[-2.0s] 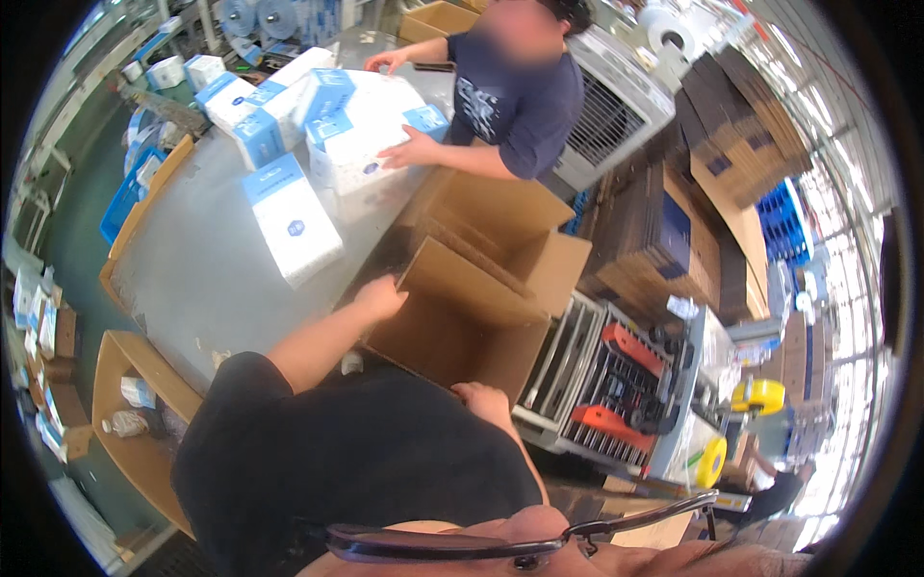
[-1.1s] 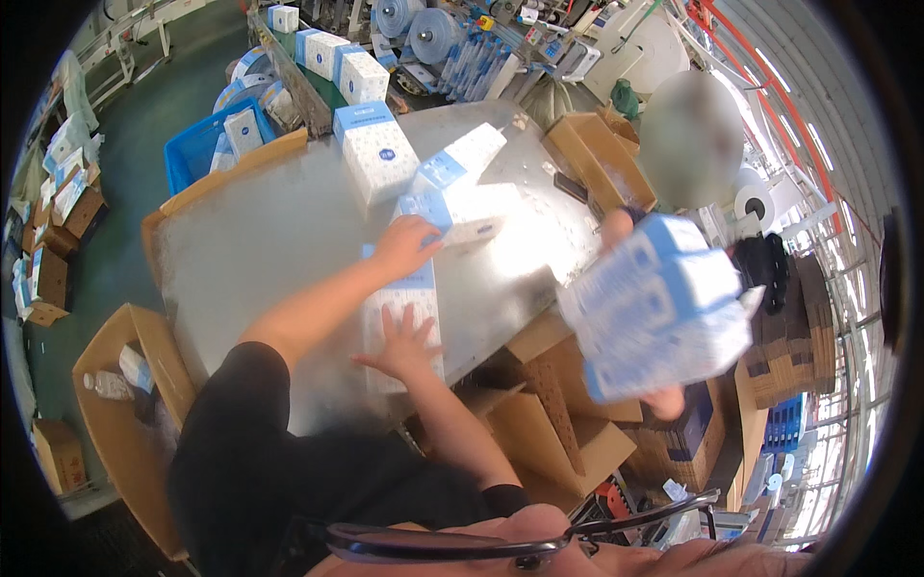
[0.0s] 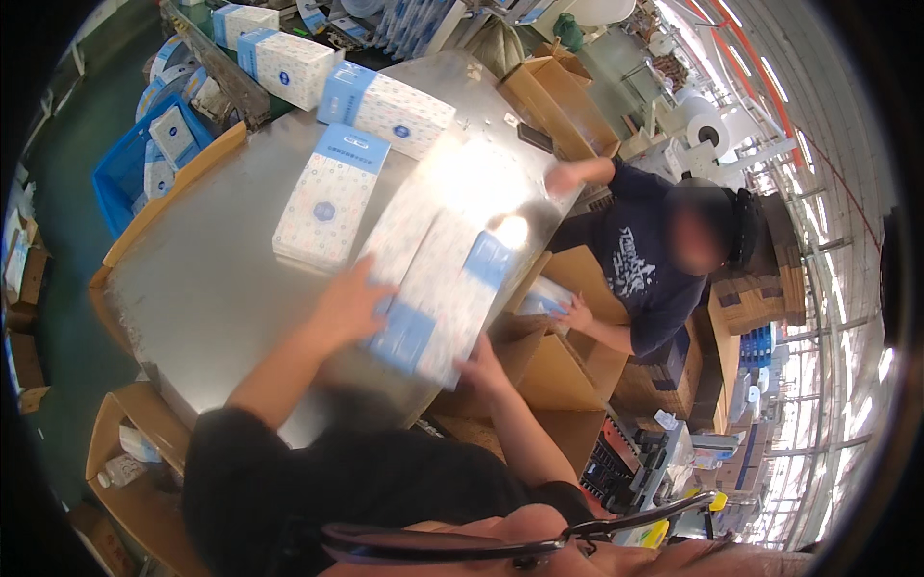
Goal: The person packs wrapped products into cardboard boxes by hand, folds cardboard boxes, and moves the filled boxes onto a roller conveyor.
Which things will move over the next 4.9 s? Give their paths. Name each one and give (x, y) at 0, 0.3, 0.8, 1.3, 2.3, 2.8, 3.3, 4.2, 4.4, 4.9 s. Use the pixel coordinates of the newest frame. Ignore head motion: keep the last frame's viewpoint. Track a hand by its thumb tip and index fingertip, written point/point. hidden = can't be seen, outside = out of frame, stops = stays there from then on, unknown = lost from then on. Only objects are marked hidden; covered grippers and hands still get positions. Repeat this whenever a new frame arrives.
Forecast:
brown cardboard box: (531, 401) (531, 401) (531, 401) (511, 416) hidden hidden hidden hidden (505, 387) (505, 387)
three blue-and-white tissue packs: (433, 286) (352, 374) (460, 325) (552, 443) hidden hidden hidden hidden hidden (520, 448)
left hand: (381, 318)/(394, 281) (297, 368)/(290, 348) (370, 401)/(364, 349) (462, 438)/(466, 422) (180, 468)/(176, 469) (194, 455)/(202, 441) (208, 435)/(192, 443) (212, 438)/(198, 443) (215, 444)/(188, 447) (346, 317)/(327, 284)
right hand: (458, 349)/(474, 322) (406, 387)/(399, 366) (506, 420)/(509, 375) (580, 461)/(595, 421) (492, 367)/(501, 322) (480, 178)/(464, 133) (513, 240)/(487, 229) (610, 264)/(607, 252) (636, 331)/(637, 318) (512, 405)/(518, 385)

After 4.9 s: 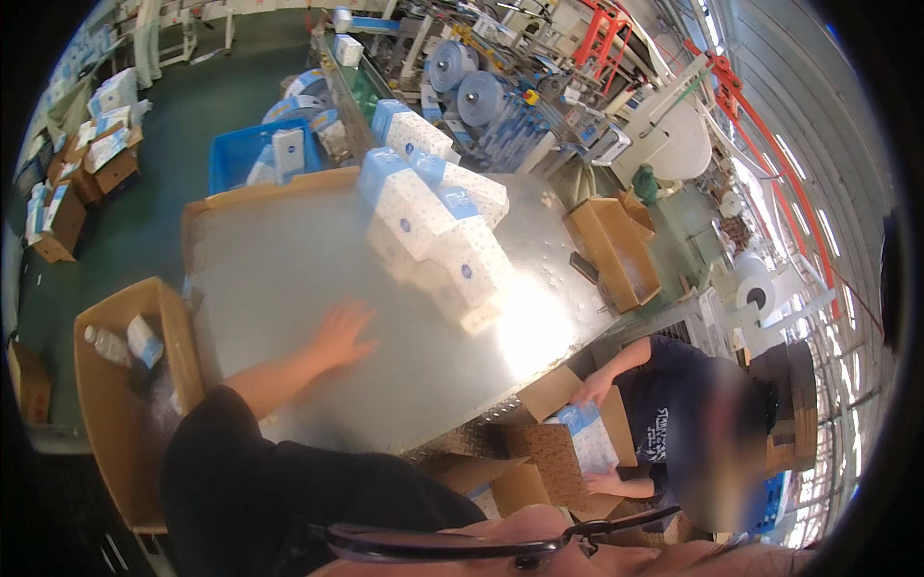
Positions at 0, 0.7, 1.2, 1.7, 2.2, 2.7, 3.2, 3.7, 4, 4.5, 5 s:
three blue-and-white tissue packs: (437, 228) (441, 240) (457, 291) (455, 291) (381, 351) (372, 390) (587, 476) (506, 512) (487, 514) (477, 524) (480, 520)
left hand: (376, 342)/(373, 309) (446, 264)/(438, 244) (473, 243)/(479, 215) (412, 235)/(423, 204) (329, 294)/(352, 293) (337, 355)/(336, 357) (468, 516)/(508, 467) (323, 447)/(316, 425) (180, 371)/(174, 360) (193, 419)/(191, 420) (149, 393)/(151, 395)
right hand: (487, 477)/(499, 462) (488, 298)/(512, 265) (460, 321)/(488, 301) (459, 317)/(484, 297) (400, 431)/(411, 400) (410, 426)/(403, 411) (557, 544)/(578, 511) (494, 533)/(518, 513) (499, 534)/(522, 506) (462, 514)/(484, 501) (467, 465)/(458, 463)

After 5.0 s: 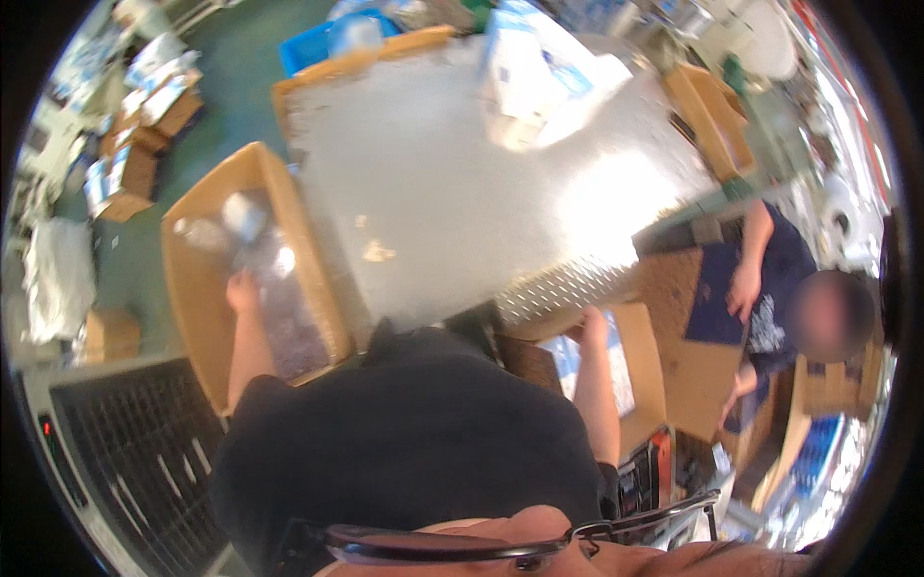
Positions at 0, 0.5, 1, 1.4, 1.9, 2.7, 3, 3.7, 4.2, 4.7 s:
brown cardboard box: (585, 378) (585, 378) (585, 378) (598, 367) (595, 359) (647, 436) (658, 461) (656, 493) hidden hidden
small clear plastic packet: (245, 274) (523, 310) (602, 356) hidden hidden hidden hidden hidden hidden hidden
brown cardboard box: hidden hidden outside outside outside outside outside outside outside (660, 512)
left hand: (243, 276)/(245, 279) (510, 296)/(504, 303) (556, 338)/(550, 337) (548, 333)/(572, 287) (545, 336)/(580, 301) (592, 433)/(623, 394) (617, 457)/(648, 425) (549, 398)/(553, 386) (611, 478)/(647, 473) (672, 318)/(678, 306)
right hand: (580, 302)/(569, 302) (533, 322)/(541, 312) (591, 360)/(593, 359) (638, 396)/(644, 401) (619, 379)/(646, 369) (626, 438)/(644, 431) (643, 461)/(656, 459) outside outside (658, 548)/(682, 559)

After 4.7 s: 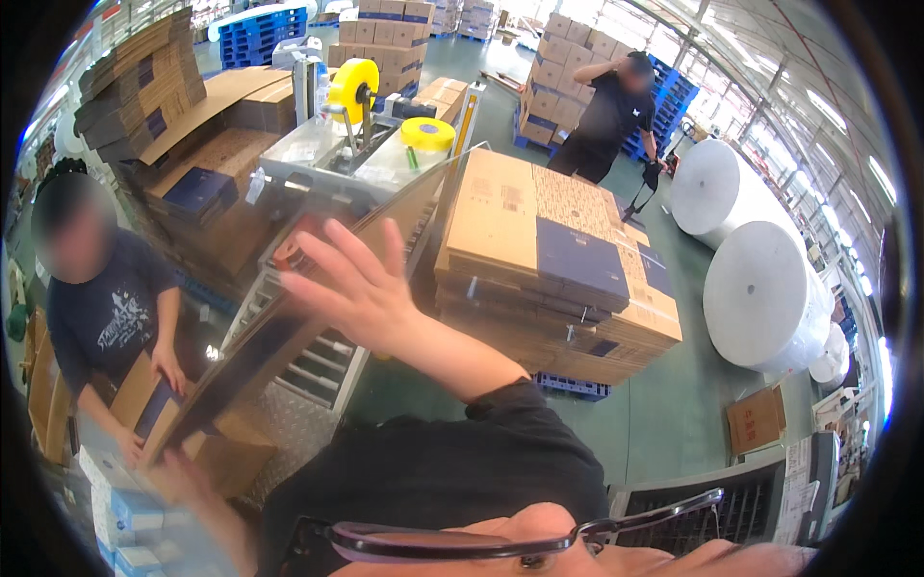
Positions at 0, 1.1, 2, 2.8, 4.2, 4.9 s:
brown cardboard box: (296, 310) (267, 386) (253, 429) (268, 402) (252, 466) (252, 466)
left hand: (167, 442)/(157, 431) (289, 483)/(250, 458) (218, 491)/(218, 495) (252, 462)/(250, 465) unknown
right hand: (316, 307)/(297, 278) (320, 405)/(323, 390) (304, 365)/(306, 355) (319, 432)/(311, 434) (204, 551)/(193, 531) outside/(195, 574)

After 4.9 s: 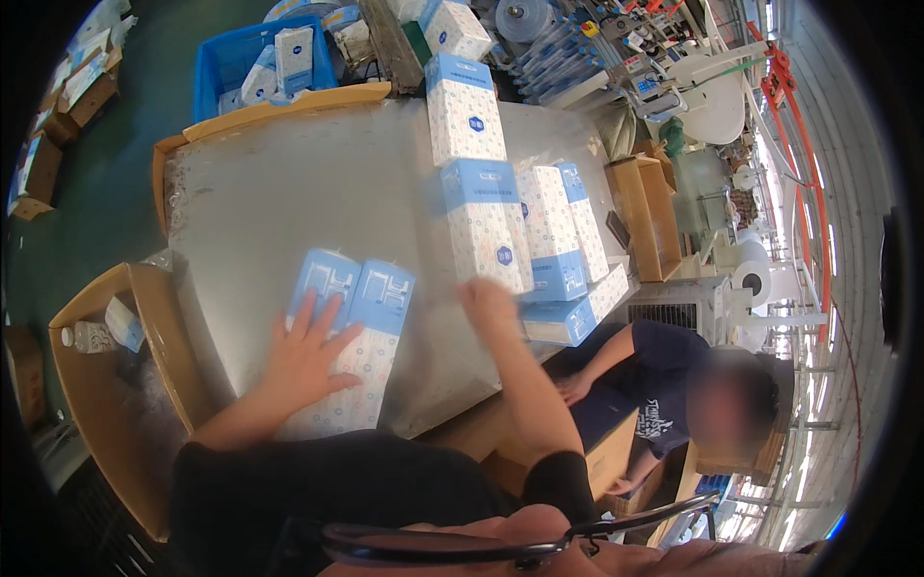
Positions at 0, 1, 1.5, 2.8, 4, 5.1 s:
three blue-and-white tissue packs: (346, 343) (496, 358) (521, 498) (465, 457) (476, 468) (476, 468)
three blue-and-white tissue packs: hidden hidden (502, 286) (502, 286) (349, 309) (423, 150)
left hand: (358, 383)/(355, 328) (368, 391)/(371, 346) (448, 456)/(460, 441) (346, 412)/(340, 398) (335, 294)/(331, 288) (425, 147)/(412, 147)
right hand: (455, 297)/(470, 305) (506, 445)/(523, 390) (526, 531)/(552, 490) (442, 458)/(467, 436) (514, 408)/(533, 399) (461, 174)/(477, 164)

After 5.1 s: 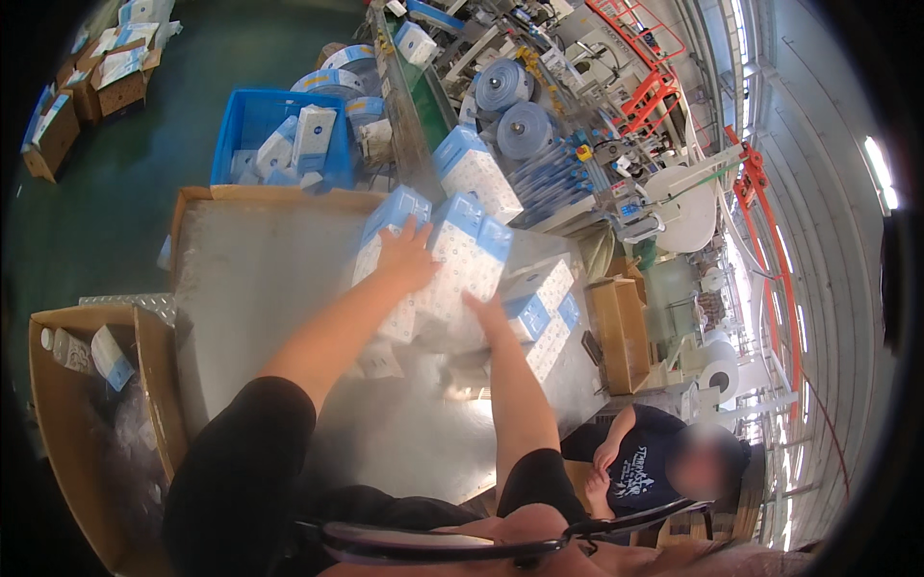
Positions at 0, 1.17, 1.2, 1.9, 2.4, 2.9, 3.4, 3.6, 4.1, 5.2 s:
three blue-and-white tissue packs: (433, 267) (581, 546) (587, 555) (453, 562) (467, 571) (467, 571) (467, 571) (467, 571) (467, 571) hidden
small clear plastic packet: hidden hidden hidden hidden hidden hidden (198, 470) (371, 553) (467, 561) hidden
left hand: (437, 266)/(423, 262) outside/(502, 549) outside/(501, 564) (272, 497)/(262, 481) (190, 454)/(184, 448) (198, 443)/(193, 447) (195, 478)/(193, 470) (365, 550)/(364, 542) (440, 571)/(439, 558) (414, 546)/(439, 515)
right hand: (462, 293)/(475, 283) outside outside outside/(451, 565) outside/(449, 576) outside/(445, 569) outside outside/(422, 572) (458, 563)/(460, 562) outside

